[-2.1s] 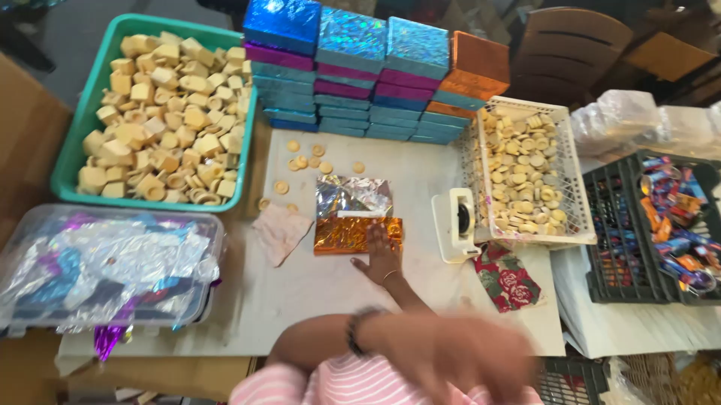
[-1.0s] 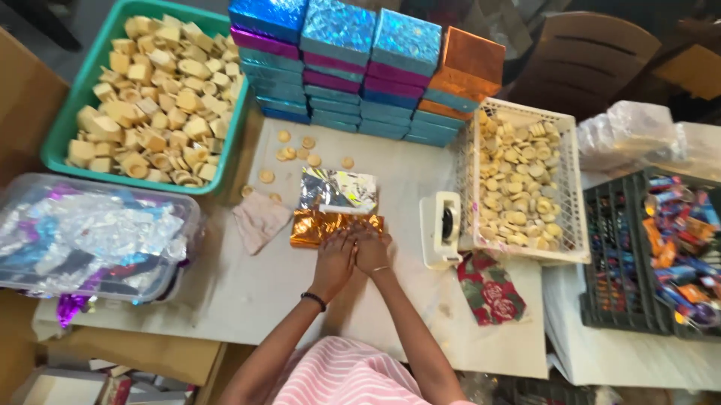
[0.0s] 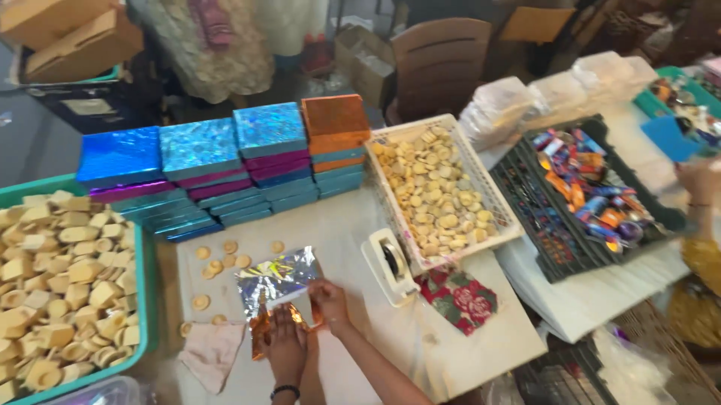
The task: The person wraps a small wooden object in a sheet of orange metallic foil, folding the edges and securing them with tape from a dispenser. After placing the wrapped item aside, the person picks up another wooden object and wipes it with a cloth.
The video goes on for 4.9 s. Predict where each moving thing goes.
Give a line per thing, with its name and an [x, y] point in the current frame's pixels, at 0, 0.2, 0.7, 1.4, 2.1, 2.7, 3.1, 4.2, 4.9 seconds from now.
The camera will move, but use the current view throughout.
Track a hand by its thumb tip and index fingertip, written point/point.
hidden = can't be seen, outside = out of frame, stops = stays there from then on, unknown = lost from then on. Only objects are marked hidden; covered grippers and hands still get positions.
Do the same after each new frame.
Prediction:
small box in orange foil wrapping: [282, 304] [283, 308] [293, 305] [296, 303] [303, 293] [302, 315] [303, 316] [291, 320] [295, 317]
torn scrap of orange foil: hidden [364, 274] [482, 250] [432, 242] [429, 240] stops
left hand: [298, 324]/[285, 305] [295, 327]/[282, 308] [302, 329]/[290, 311] [300, 321]/[297, 311] [294, 297]/[296, 292] [285, 307]/[241, 290] [282, 306]/[240, 304] [315, 336]/[298, 318] [284, 316]/[264, 308]
right hand: [312, 289]/[309, 286] [377, 257]/[375, 255] [518, 272]/[528, 266] [446, 229]/[448, 226] [302, 257]/[291, 245] [307, 298]/[305, 296] [312, 303]/[310, 303] [307, 313]/[304, 311] [314, 319]/[306, 316]

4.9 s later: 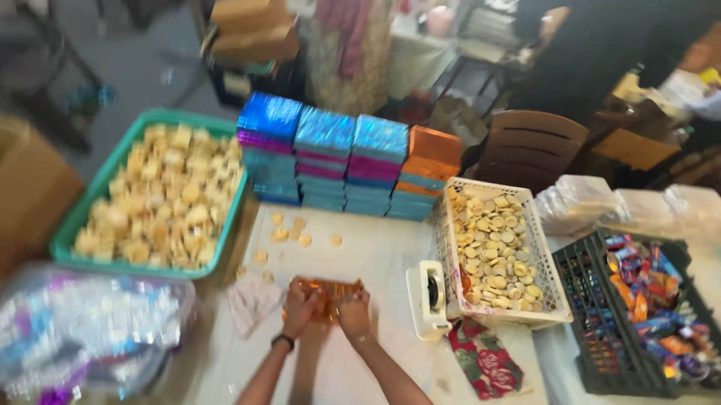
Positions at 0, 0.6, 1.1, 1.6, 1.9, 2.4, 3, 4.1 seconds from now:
small box in orange foil wrapping: [324, 299] [323, 299] [338, 302] [332, 302] [336, 301] [334, 297] [340, 301] [338, 294]
left hand: [320, 291]/[306, 278] [301, 282]/[283, 274] [332, 316]/[333, 295] [323, 315]/[330, 296] [329, 320]/[333, 297] [321, 316]/[327, 297] [324, 320]/[331, 297] [319, 316]/[328, 291]
right hand: [340, 307]/[335, 302] [345, 305]/[341, 308] [351, 307]/[346, 308] [356, 314]/[345, 306] [370, 323]/[352, 313] [448, 321]/[444, 314] [460, 327]/[455, 326] [447, 328]/[445, 330]

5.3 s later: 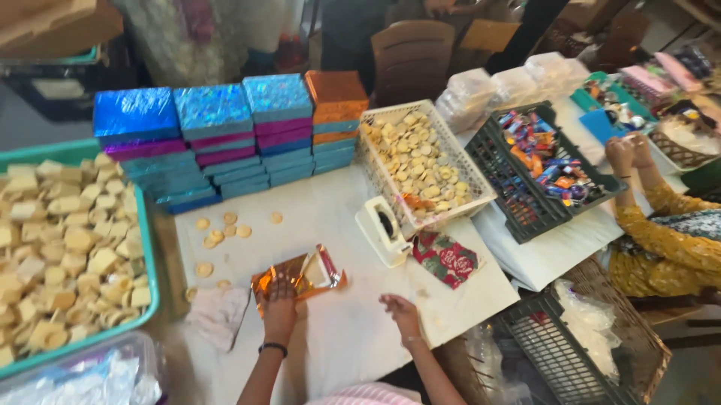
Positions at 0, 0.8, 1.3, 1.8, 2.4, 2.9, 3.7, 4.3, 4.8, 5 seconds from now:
small box in orange foil wrapping: [295, 277] [293, 284] [295, 286] [294, 289] [297, 289] [293, 293] [291, 292] [299, 288] [300, 296] [302, 290]
left hand: [289, 298]/[288, 276] [293, 306]/[291, 286] [292, 310]/[289, 284] [292, 311]/[290, 284] [292, 314]/[290, 286] [290, 300]/[293, 291] [309, 302]/[296, 299] [304, 297]/[299, 295] [302, 302]/[293, 301] [300, 302]/[296, 296]
right hand: [386, 297]/[383, 296] [265, 270]/[261, 255] [302, 272]/[310, 255] [298, 292]/[318, 252] [300, 297]/[321, 254] [316, 297]/[319, 255] [331, 284]/[331, 255] [344, 265]/[342, 258] [338, 278]/[331, 252] [339, 274]/[328, 257]

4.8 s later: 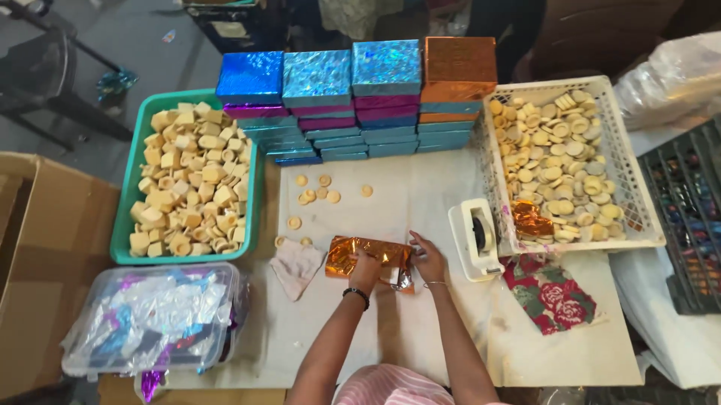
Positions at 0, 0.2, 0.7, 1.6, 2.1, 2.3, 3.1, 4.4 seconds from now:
small box in orange foil wrapping: [370, 261] [373, 257] [369, 229] stops
left hand: [371, 266]/[365, 261] [369, 266]/[368, 259] [376, 262]/[347, 254] [372, 268]/[363, 257] [371, 266]/[362, 255] [371, 265]/[362, 254] [369, 281]/[363, 281] [361, 248]/[362, 232]
right hand: [411, 258]/[412, 229] [413, 255]/[406, 234] [394, 258]/[403, 241] [408, 259]/[404, 249] [409, 262]/[405, 251] stops

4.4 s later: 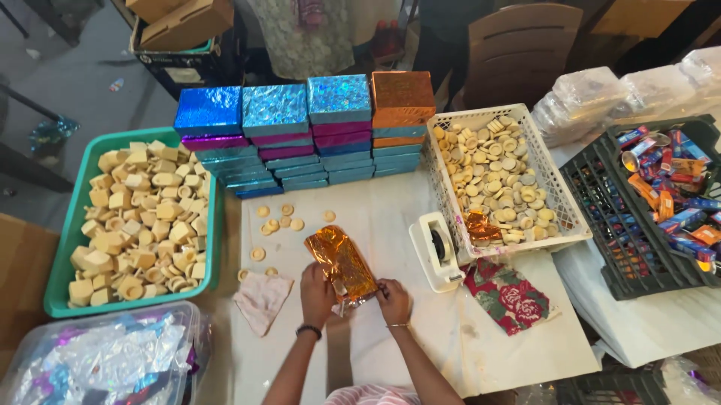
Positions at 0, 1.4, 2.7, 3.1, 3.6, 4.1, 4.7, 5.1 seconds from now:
small box in orange foil wrapping: [341, 266] [341, 293] [336, 296] [334, 297] [336, 289] stops
left hand: [331, 281]/[331, 265] [352, 315]/[336, 270] [350, 313]/[325, 274] [341, 288]/[326, 276] [324, 293]/[312, 276] [329, 286]/[325, 277] [327, 278]/[326, 272] [327, 280]/[328, 273]
right hand: [377, 290]/[379, 281] [381, 296]/[384, 295] [385, 296]/[381, 296] [359, 301]/[360, 295] [357, 282]/[361, 264] [358, 280]/[362, 266] [351, 276]/[356, 267] [346, 278]/[355, 270]

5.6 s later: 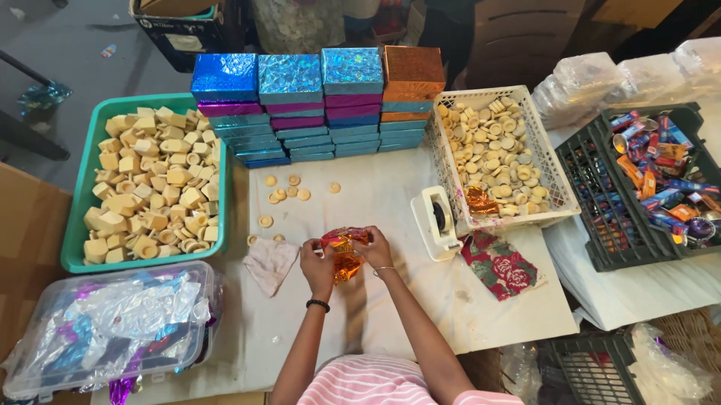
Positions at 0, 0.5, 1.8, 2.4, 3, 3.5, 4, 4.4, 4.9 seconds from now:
left hand: [329, 244]/[320, 241] [328, 242]/[322, 240] [354, 274]/[351, 238] [348, 265]/[354, 237] [344, 266]/[352, 236] [344, 266]/[351, 235] [342, 253]/[335, 226] [332, 244]/[329, 230] [329, 234]/[335, 233]
right hand: [351, 241]/[359, 233] [350, 241]/[358, 234] [356, 237]/[360, 229] [356, 240]/[361, 230] [363, 223]/[367, 221] [362, 234]/[365, 227] [356, 242]/[357, 234] [358, 239]/[357, 225] [360, 234]/[357, 228]

